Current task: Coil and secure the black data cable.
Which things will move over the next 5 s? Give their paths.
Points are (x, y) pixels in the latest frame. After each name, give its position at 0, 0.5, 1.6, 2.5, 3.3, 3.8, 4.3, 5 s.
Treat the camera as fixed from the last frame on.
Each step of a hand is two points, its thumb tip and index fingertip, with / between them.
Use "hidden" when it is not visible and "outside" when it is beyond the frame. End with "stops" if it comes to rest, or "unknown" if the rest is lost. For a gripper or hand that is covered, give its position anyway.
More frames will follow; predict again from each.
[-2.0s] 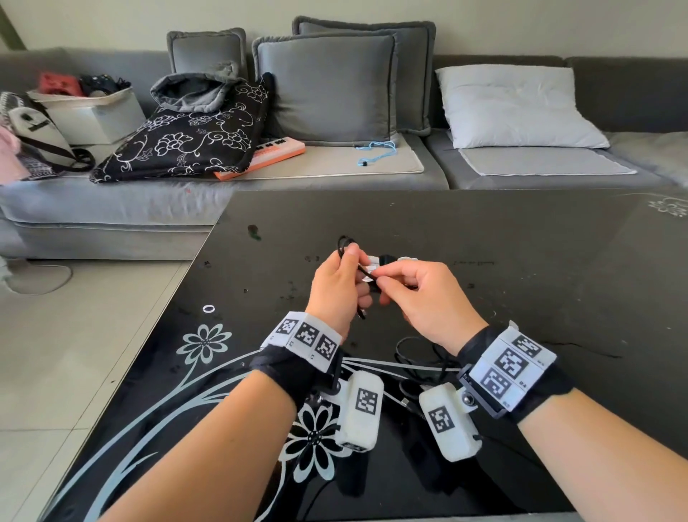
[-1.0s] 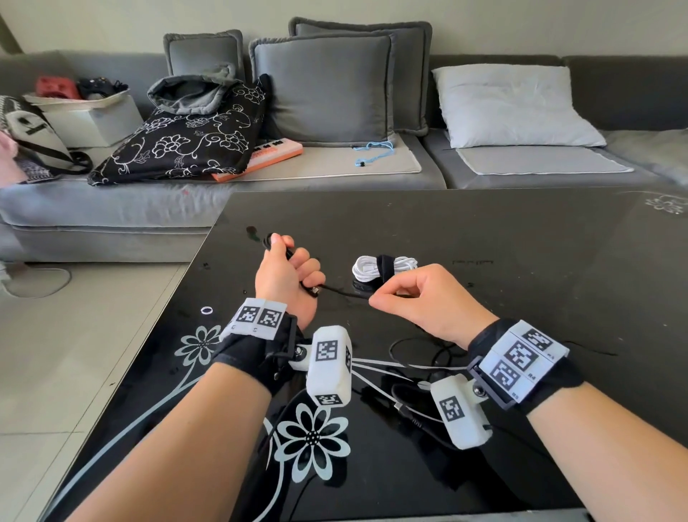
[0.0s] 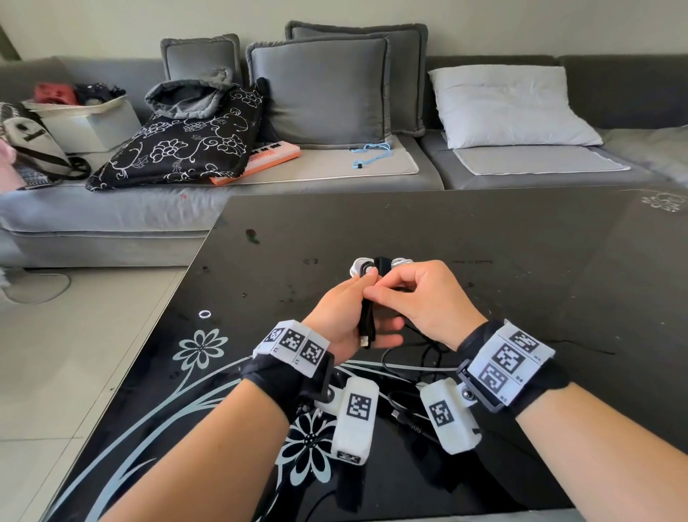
black data cable: (367, 314) (359, 315) (364, 325) (378, 309) (343, 271) (354, 279) (345, 296) (299, 293)
left hand: (376, 267)/(402, 287) (371, 274)/(380, 293) (383, 289)/(385, 311) (381, 282)/(393, 320) (333, 247)/(353, 272) (355, 249)/(374, 276) (328, 249)/(343, 275) (263, 246)/(282, 265)
right hand: (368, 290)/(372, 294) (367, 304)/(363, 305) (371, 310)/(380, 308) (388, 287)/(390, 284) (388, 275)/(384, 274) (367, 294)/(363, 296) (360, 298)/(356, 295) (366, 298)/(370, 308)

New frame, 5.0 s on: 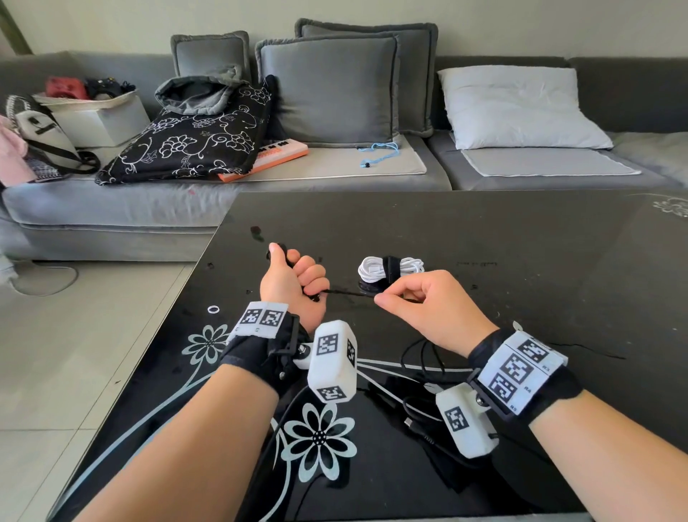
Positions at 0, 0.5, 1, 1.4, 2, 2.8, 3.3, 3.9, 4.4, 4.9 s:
black data cable: (310, 291) (344, 286) (375, 309) (378, 299) (386, 294) (371, 273) (367, 271) (334, 282) (289, 270) (272, 265)
left hand: (274, 243)/(294, 262) (334, 243)/(343, 271) (386, 268)/(402, 298) (390, 268)/(403, 299) (412, 276)/(404, 307) (381, 256)/(387, 281) (384, 257)/(391, 280) (307, 242)/(326, 258) (259, 230)/(285, 242) (240, 229)/(265, 240)
right hand: (378, 297)/(381, 307) (374, 299)/(375, 304) (381, 291)/(387, 297) (390, 292)/(389, 295) (397, 274)/(412, 282) (387, 281)/(398, 294) (382, 286)/(387, 295) (369, 296)/(365, 308) (385, 289)/(392, 309) (385, 296)/(402, 315)

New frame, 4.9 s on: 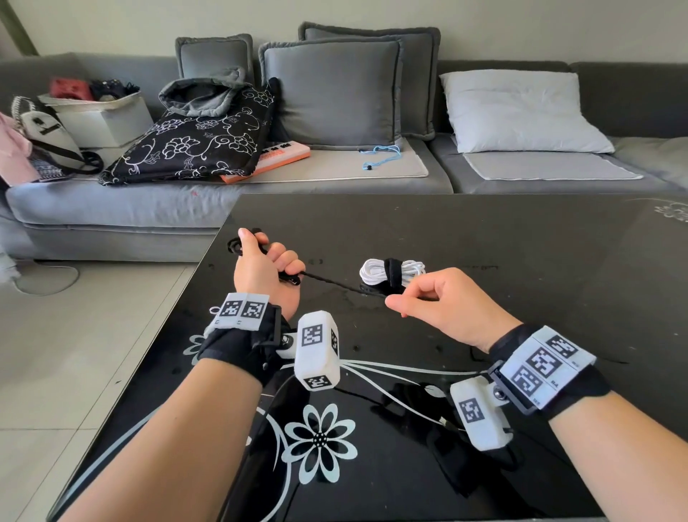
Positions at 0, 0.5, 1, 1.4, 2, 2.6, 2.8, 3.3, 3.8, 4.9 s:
black data cable: (274, 267) (306, 265) (379, 302) (383, 295) (381, 287) (386, 295) (382, 287) (366, 277) (369, 279) (283, 274)
left hand: (243, 230)/(267, 242) (312, 235)/(320, 256) (387, 265)/(393, 309) (406, 286)/(387, 315) (397, 277)/(393, 303) (417, 314)/(392, 317) (399, 311)/(372, 304) (379, 255)/(401, 269) (392, 265)/(401, 283) (267, 232)/(286, 258)
right hand: (386, 299)/(403, 317) (397, 291)/(415, 307) (408, 263)/(400, 278) (410, 265)/(403, 280) (416, 259)/(412, 284) (415, 259)/(412, 280) (412, 261)/(409, 284) (397, 274)/(399, 282) (386, 291)/(380, 295) (386, 289)/(383, 302)

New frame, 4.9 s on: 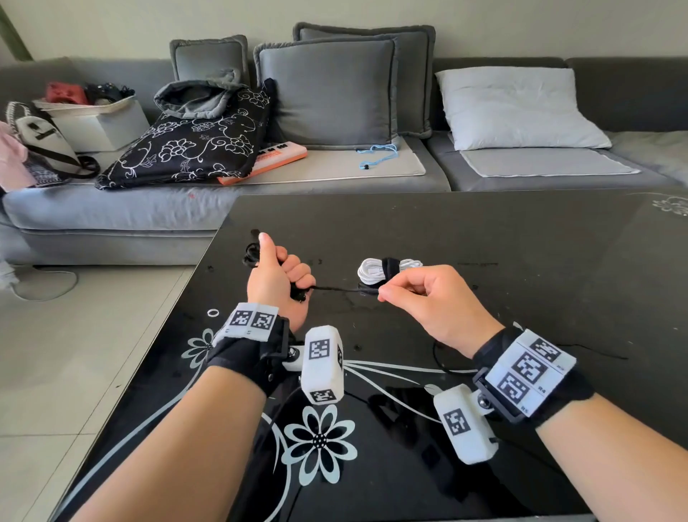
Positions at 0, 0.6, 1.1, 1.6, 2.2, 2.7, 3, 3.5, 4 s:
black data cable: (279, 276) (371, 297) (376, 304) (369, 288) (359, 292) (354, 289) (341, 290) (274, 275) (353, 283)
left hand: (263, 233)/(282, 259) (380, 257)/(382, 301) (384, 259)/(382, 311) (397, 271)/(370, 300) (367, 253)/(397, 270) (362, 252)/(379, 283) (326, 245)/(340, 274) (261, 233)/(277, 256) (371, 260)/(378, 290)
right hand: (383, 288)/(380, 301) (391, 277)/(388, 294) (389, 276)/(389, 286) (395, 266)/(400, 288) (385, 289)/(381, 291) (373, 298)/(367, 294) (371, 301)/(367, 301) (377, 299)/(380, 308) (380, 287)/(380, 299)

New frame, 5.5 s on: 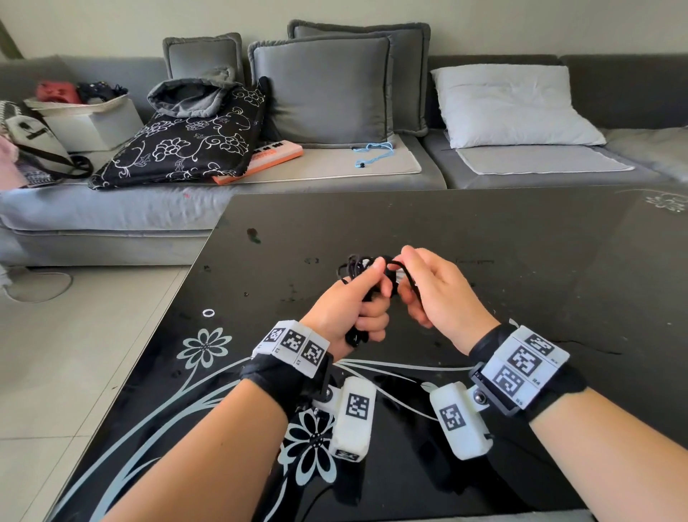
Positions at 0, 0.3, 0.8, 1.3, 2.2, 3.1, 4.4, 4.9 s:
black data cable: (360, 293) (353, 296) (362, 294) (334, 283) (384, 297) (397, 283) (405, 283) (415, 289)
left hand: (381, 259)/(385, 291) (364, 255)/(381, 281) (375, 259)/(395, 274) (333, 245)/(346, 262) (411, 316)/(406, 317) (397, 275)/(402, 268) (394, 288)/(398, 282) (398, 289)/(402, 284)
right hand: (403, 249)/(394, 275) (392, 279)/(386, 272) (376, 290)/(364, 277) (375, 282)/(372, 297) (378, 284)/(377, 282) (400, 271)/(401, 266) (422, 285)/(416, 263) (484, 279)/(482, 267)

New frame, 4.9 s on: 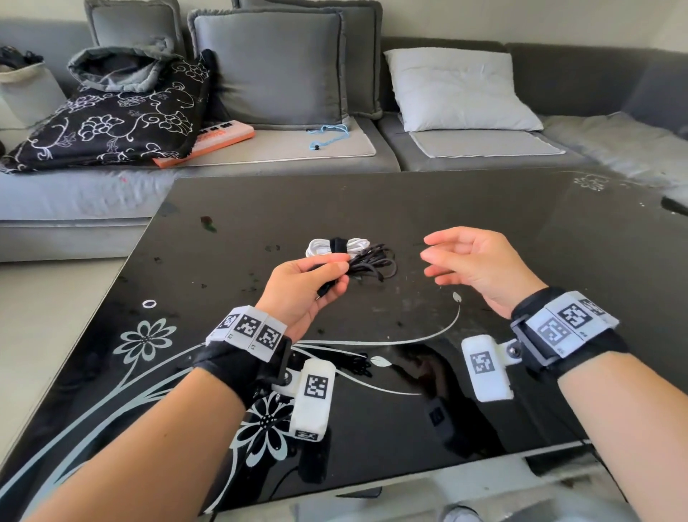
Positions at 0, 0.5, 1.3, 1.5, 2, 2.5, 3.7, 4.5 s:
black data cable: (360, 267) (379, 270) (403, 255) (404, 256) (403, 254) (382, 248) (375, 277) (347, 242)
thin black twist tie: (515, 311) (515, 311) (508, 314) (507, 315) (502, 316) (407, 227) (364, 259) (336, 237)
left hand: (344, 268)/(348, 263) (360, 271)/(364, 267) (391, 258)/(393, 254) (392, 259)/(394, 255) (388, 258)/(391, 253) (367, 253)/(369, 247) (369, 268)/(371, 264) (335, 239)/(335, 233)
right hand: (425, 254)/(424, 243) (486, 284)/(484, 272) (492, 306)/(487, 311) (488, 306)/(485, 311) (493, 308)/(494, 313) (413, 232)/(410, 224) (366, 252)/(370, 251) (350, 266)/(345, 276)

